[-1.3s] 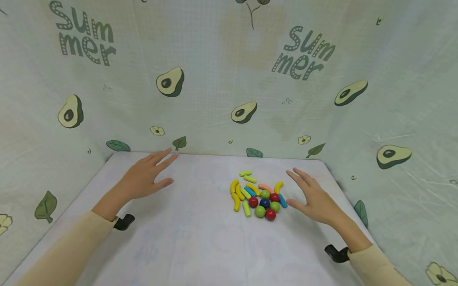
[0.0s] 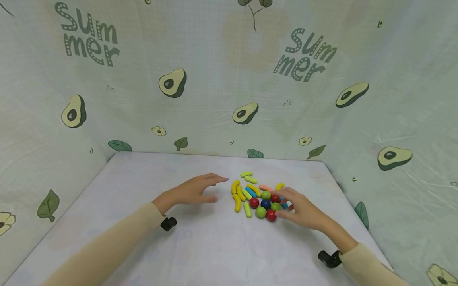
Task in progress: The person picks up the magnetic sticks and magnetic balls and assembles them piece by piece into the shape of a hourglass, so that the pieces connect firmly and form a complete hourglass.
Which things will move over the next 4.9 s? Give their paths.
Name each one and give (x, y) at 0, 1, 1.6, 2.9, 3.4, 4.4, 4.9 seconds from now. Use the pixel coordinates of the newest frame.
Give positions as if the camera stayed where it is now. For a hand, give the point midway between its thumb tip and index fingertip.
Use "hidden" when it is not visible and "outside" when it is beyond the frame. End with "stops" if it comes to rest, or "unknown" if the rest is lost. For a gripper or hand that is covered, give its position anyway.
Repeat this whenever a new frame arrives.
yellow curved magnetic stick: (238, 203) (238, 203) (238, 203) (236, 205) (233, 205) (199, 202) (196, 202)
left hand: (224, 192) (235, 199) (237, 203) (237, 209) (233, 207) (200, 203) (198, 204)
right hand: (275, 206) (273, 217) (271, 222) stops

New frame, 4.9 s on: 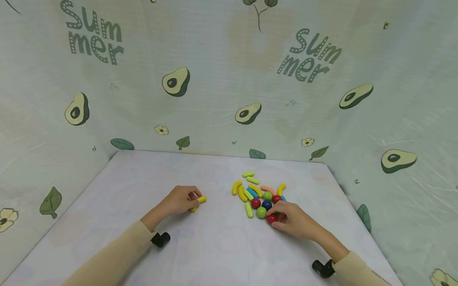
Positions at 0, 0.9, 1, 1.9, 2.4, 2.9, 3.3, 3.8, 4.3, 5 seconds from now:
red magnetic ball: (272, 219) (245, 198) (240, 197) (220, 196) (215, 195) (212, 194) stops
right hand: (272, 224) (244, 202) (239, 200) (218, 197) (213, 196) (210, 195) stops

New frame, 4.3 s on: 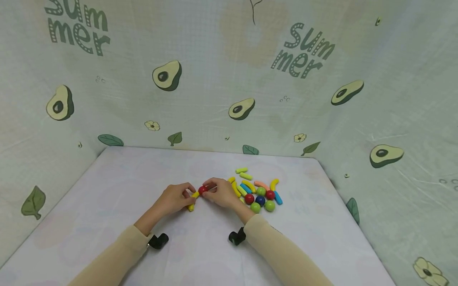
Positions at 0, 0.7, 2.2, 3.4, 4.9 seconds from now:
yellow curved magnetic stick: (231, 180) (231, 180) (231, 180) (222, 186) (216, 185)
right hand: (203, 191) (203, 192) (230, 180) (224, 187) (218, 187)

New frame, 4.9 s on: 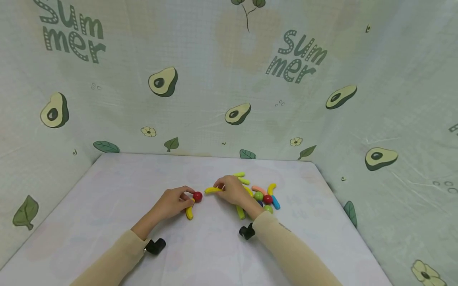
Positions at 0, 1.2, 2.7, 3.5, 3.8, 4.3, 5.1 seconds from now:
yellow curved magnetic stick: (189, 210) (189, 210) (193, 217) (194, 222) stops
red magnetic ball: (198, 196) (197, 196) (194, 201) (191, 207) stops
yellow curved magnetic stick: (213, 190) (210, 191) (205, 193) (202, 196) stops
right hand: (215, 192) (210, 194) (208, 195) (205, 197) (204, 198) (209, 197) (241, 186)

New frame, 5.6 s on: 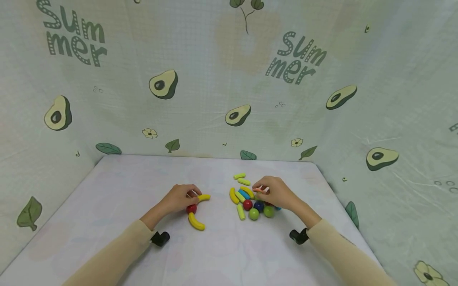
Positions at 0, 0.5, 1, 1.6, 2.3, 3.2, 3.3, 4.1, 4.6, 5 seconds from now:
green magnetic ball: (254, 214) (254, 214) (254, 214) (254, 220) (244, 212) (224, 197) (222, 196) (214, 196) stops
right hand: (256, 194) (259, 211) (253, 218) (253, 226) (244, 217) (222, 200) (220, 199) (211, 199) stops

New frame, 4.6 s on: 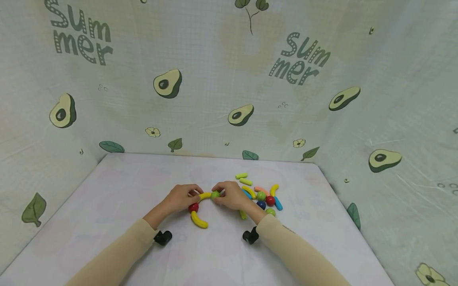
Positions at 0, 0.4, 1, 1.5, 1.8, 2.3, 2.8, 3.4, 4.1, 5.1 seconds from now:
yellow curved magnetic stick: (198, 222) (203, 220) (206, 221) (213, 220) stops
red magnetic ball: (193, 207) (194, 208) (196, 210) (199, 212) stops
right hand: (212, 198) (211, 196) (211, 194) (210, 194) (210, 194) (209, 195) (209, 196) (218, 197) (245, 197) (232, 197)

